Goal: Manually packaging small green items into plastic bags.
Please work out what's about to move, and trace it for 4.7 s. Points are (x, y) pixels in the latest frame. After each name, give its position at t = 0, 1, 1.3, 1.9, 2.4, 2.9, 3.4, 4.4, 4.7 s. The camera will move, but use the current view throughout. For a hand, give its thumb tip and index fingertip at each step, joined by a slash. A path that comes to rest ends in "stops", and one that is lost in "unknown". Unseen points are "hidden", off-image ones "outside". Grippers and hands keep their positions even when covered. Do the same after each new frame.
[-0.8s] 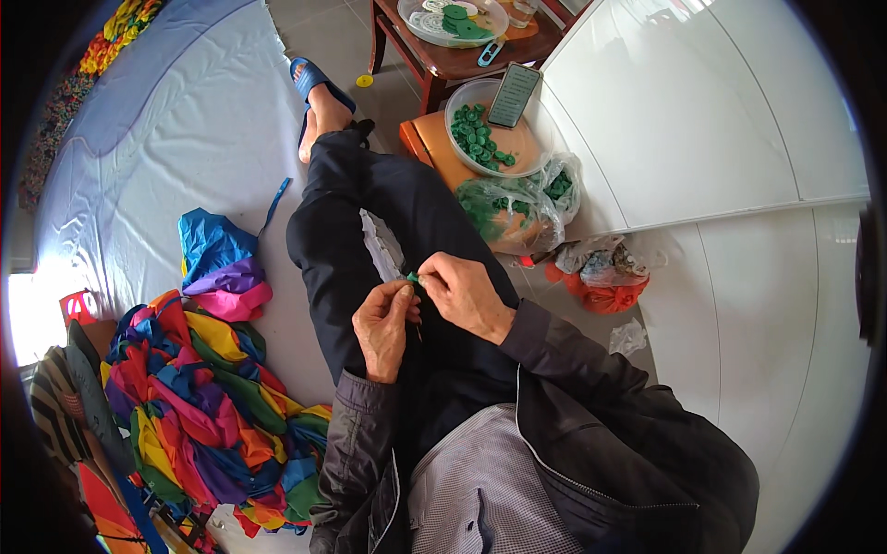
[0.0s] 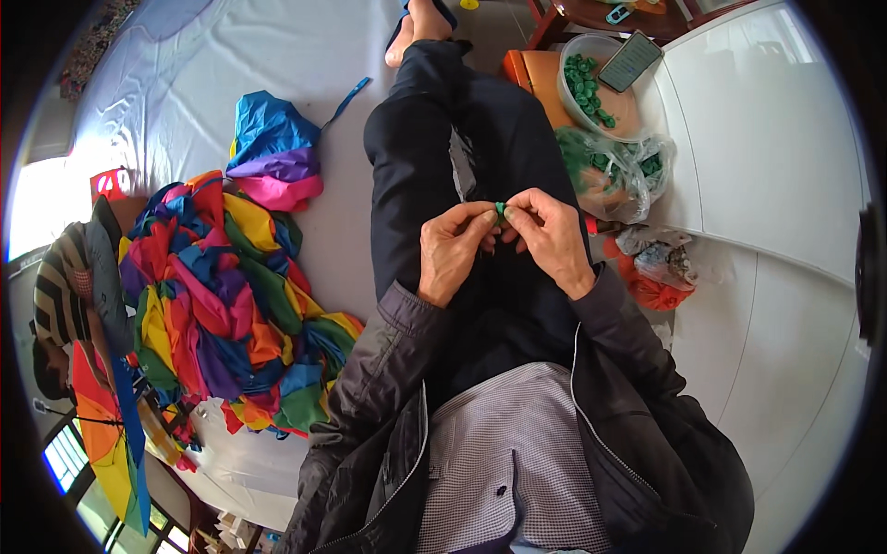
small green plastic piece: (500, 211) (496, 212) (490, 212) (484, 208) (487, 210) (489, 210) (484, 216) (481, 194) (482, 194)
left hand: (489, 212)/(496, 207) (487, 209)/(496, 213) (483, 214)/(494, 229) (478, 209)/(488, 216) (482, 212)/(489, 213) (482, 210)/(487, 212) (481, 217)/(485, 219) (471, 198)/(480, 198) (471, 199)/(479, 195)

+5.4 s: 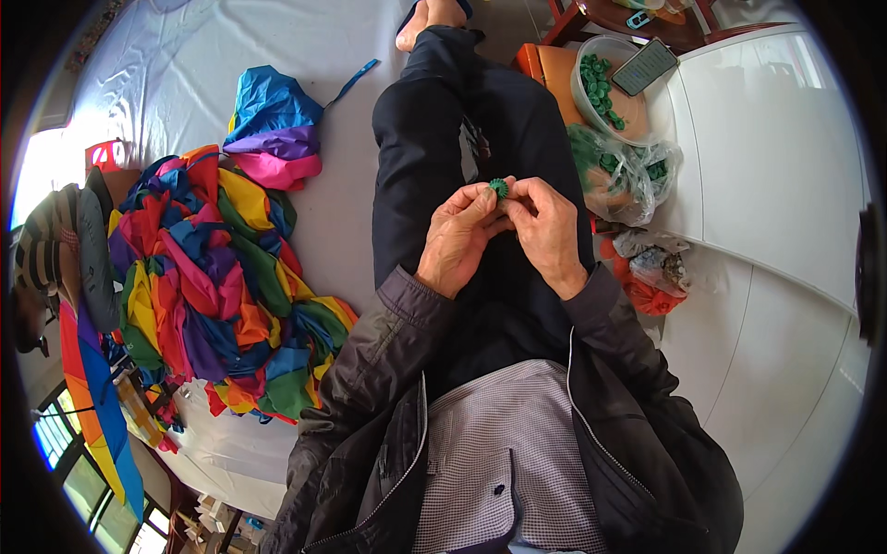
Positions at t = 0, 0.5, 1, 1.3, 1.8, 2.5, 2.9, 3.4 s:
small green plastic piece: (498, 187) (504, 193) (505, 198) (505, 199) (507, 202) (510, 202) (505, 195) (501, 198)

